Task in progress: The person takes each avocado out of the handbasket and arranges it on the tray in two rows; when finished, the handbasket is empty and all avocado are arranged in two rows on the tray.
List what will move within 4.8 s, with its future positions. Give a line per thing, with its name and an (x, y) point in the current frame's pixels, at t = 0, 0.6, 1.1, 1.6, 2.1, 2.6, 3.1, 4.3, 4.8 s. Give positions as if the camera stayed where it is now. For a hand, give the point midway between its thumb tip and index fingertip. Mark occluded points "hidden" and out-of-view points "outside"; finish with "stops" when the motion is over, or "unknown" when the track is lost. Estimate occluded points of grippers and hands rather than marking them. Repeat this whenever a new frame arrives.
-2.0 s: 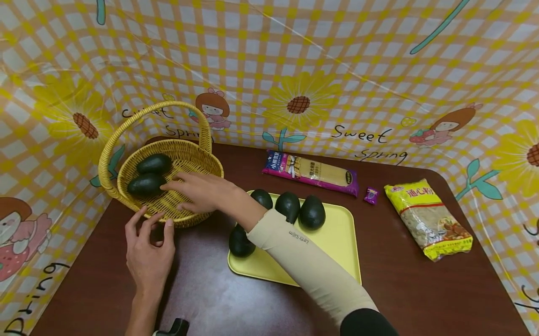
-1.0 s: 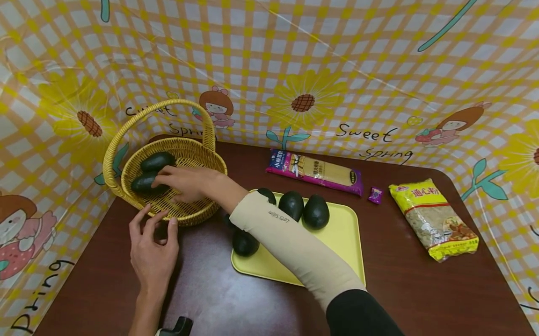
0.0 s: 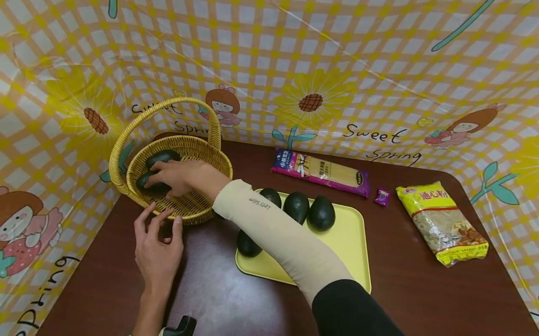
dark green avocado: (153, 184) (158, 187) (166, 194) (167, 197) (169, 197) (177, 193) (186, 190) (199, 190) (207, 189)
right hand: (173, 193) (176, 193) (180, 197) (180, 201) (183, 203) (188, 196) (196, 192) (207, 193) (216, 196)

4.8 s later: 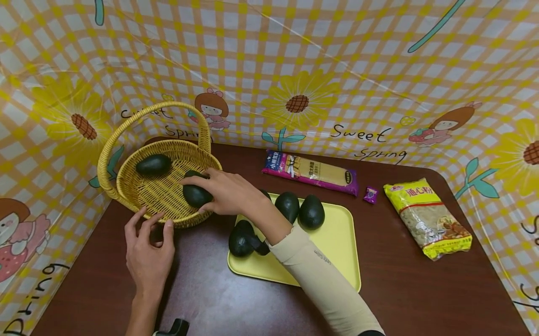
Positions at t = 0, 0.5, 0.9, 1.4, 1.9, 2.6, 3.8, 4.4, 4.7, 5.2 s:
dark green avocado: (197, 190) (201, 191) (207, 193) (214, 197) (221, 201) (236, 205) (265, 216) (274, 223) (274, 228) (275, 237)
right hand: (206, 198) (210, 198) (215, 200) (221, 203) (230, 207) (244, 211) (274, 221) (281, 228) (281, 232) (282, 241)

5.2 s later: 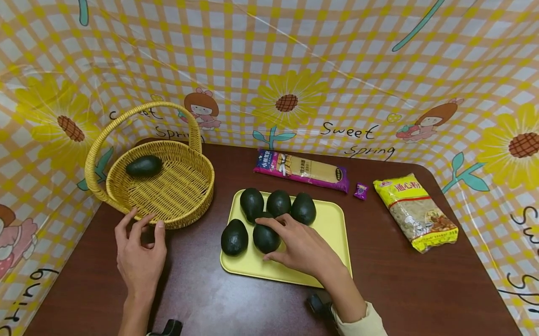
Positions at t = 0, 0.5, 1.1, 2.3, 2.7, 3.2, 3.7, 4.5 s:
dark green avocado: (266, 234) (267, 239) (265, 243) stops
right hand: (274, 238) (275, 244) (272, 249) (271, 247) (267, 246) (263, 237) (251, 226) (227, 217)

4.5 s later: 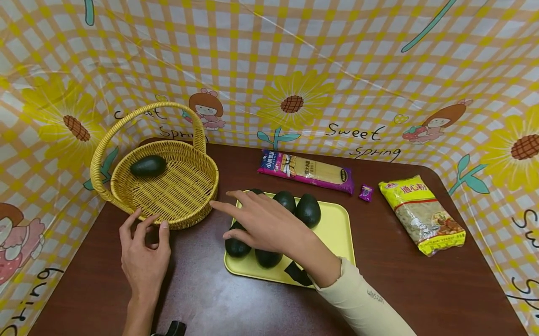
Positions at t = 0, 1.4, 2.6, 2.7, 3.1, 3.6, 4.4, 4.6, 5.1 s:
right hand: (232, 219) (197, 203) (183, 182) (181, 181) (171, 182) (162, 177) stops

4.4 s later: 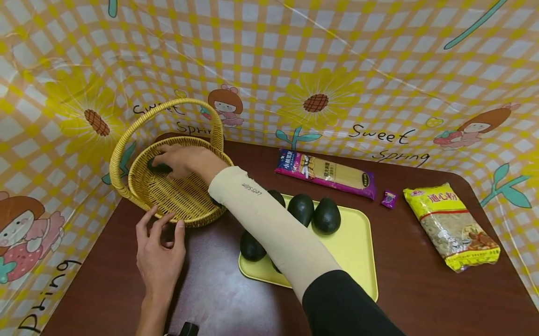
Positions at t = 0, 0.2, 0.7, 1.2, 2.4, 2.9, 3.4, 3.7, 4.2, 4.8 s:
dark green avocado: (161, 165) (160, 165) (163, 166) (178, 175) (185, 178) (188, 180) (192, 181) (194, 181) (199, 185) (208, 188)
right hand: (177, 173) (177, 174) (180, 173) (191, 178) (198, 183) (201, 186) (204, 185) (206, 186) (208, 189) (217, 192)

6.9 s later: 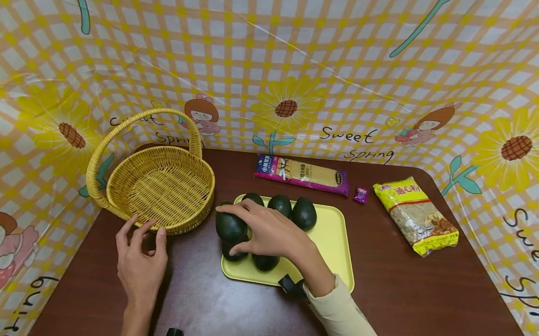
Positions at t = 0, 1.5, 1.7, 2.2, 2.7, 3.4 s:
dark green avocado: (232, 225) (269, 229) (272, 232) (281, 236) (291, 240) (299, 249)
right hand: (239, 230) (275, 232) (280, 234) (287, 237) (298, 242) (306, 250)

